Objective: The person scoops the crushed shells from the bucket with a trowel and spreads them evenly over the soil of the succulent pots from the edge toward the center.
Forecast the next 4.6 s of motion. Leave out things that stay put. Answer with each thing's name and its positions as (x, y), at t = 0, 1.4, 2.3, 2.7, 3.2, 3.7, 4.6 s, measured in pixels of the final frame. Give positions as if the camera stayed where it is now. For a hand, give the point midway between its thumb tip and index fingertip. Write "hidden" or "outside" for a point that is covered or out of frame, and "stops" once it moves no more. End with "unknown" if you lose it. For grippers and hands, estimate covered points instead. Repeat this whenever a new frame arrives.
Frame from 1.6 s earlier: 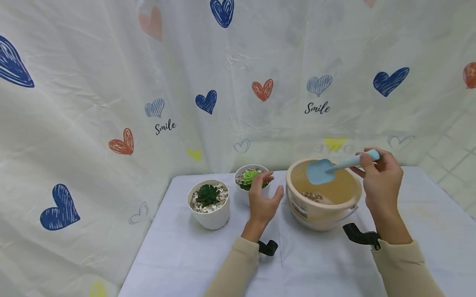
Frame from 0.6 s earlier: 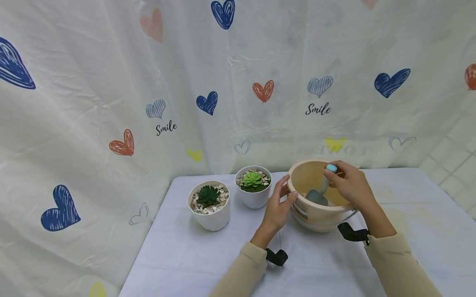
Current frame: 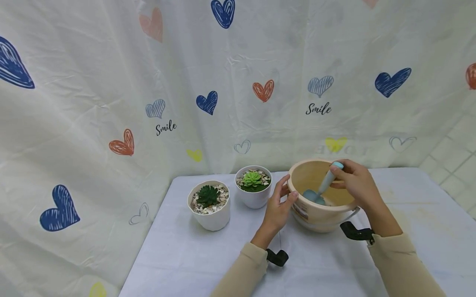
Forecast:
light blue trowel: (323, 188) (335, 177) (338, 174) (336, 170) (311, 165) (301, 169) (295, 170)
left hand: (300, 183) (299, 184) (297, 185) (267, 175) (261, 178) (257, 179) (256, 182)
right hand: (337, 166) (371, 160) (379, 161) (377, 158) (348, 154) (331, 155) (321, 154)

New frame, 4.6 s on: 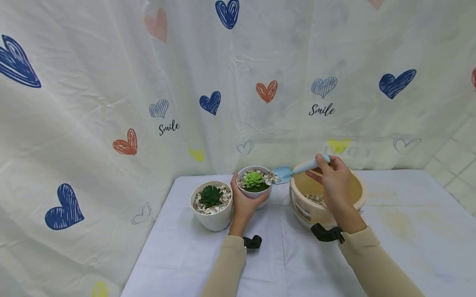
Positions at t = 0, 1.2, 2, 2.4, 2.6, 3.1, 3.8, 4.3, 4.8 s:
light blue trowel: (298, 171) (296, 169) (295, 170) (295, 171) (295, 171) (311, 163) (339, 180) (325, 187) (325, 189)
left hand: (259, 182) (256, 184) (259, 185) (259, 185) (259, 185) (260, 184) (290, 185) (303, 188) (302, 188)
right hand: (324, 155) (319, 153) (319, 154) (319, 154) (319, 154) (344, 151) (360, 163) (334, 169) (338, 168)

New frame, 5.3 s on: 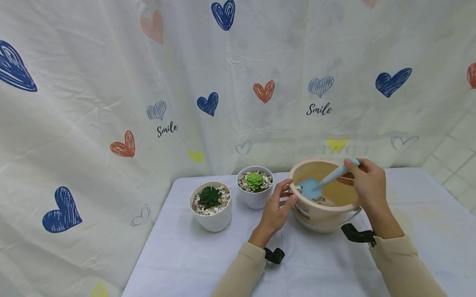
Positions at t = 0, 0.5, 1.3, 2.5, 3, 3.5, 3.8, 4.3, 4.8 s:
light blue trowel: (326, 180) (338, 177) (340, 175) (306, 167) (298, 167) (296, 168) stops
left hand: (301, 188) (301, 188) (300, 186) (259, 180) (257, 183) stops
right hand: (353, 160) (373, 160) (379, 160) (337, 151) (327, 151) (322, 150) (320, 151) stops

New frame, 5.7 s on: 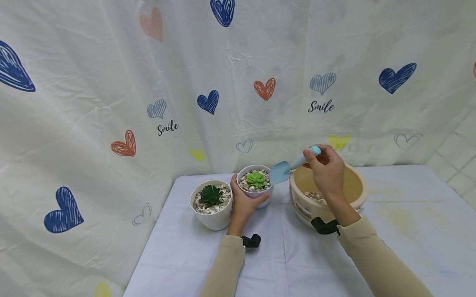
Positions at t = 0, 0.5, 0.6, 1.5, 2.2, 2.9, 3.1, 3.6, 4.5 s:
light blue trowel: (294, 166) (296, 164) (296, 164) (325, 159) (351, 176) (333, 190) (333, 190) (334, 191) (342, 191)
left hand: (258, 183) (258, 183) (258, 184) (268, 173) (304, 184) (305, 185) (305, 186) (305, 185) (302, 193)
right hand: (314, 150) (318, 148) (318, 148) (360, 146) (383, 163) (347, 171) (346, 172) (352, 173) (367, 173)

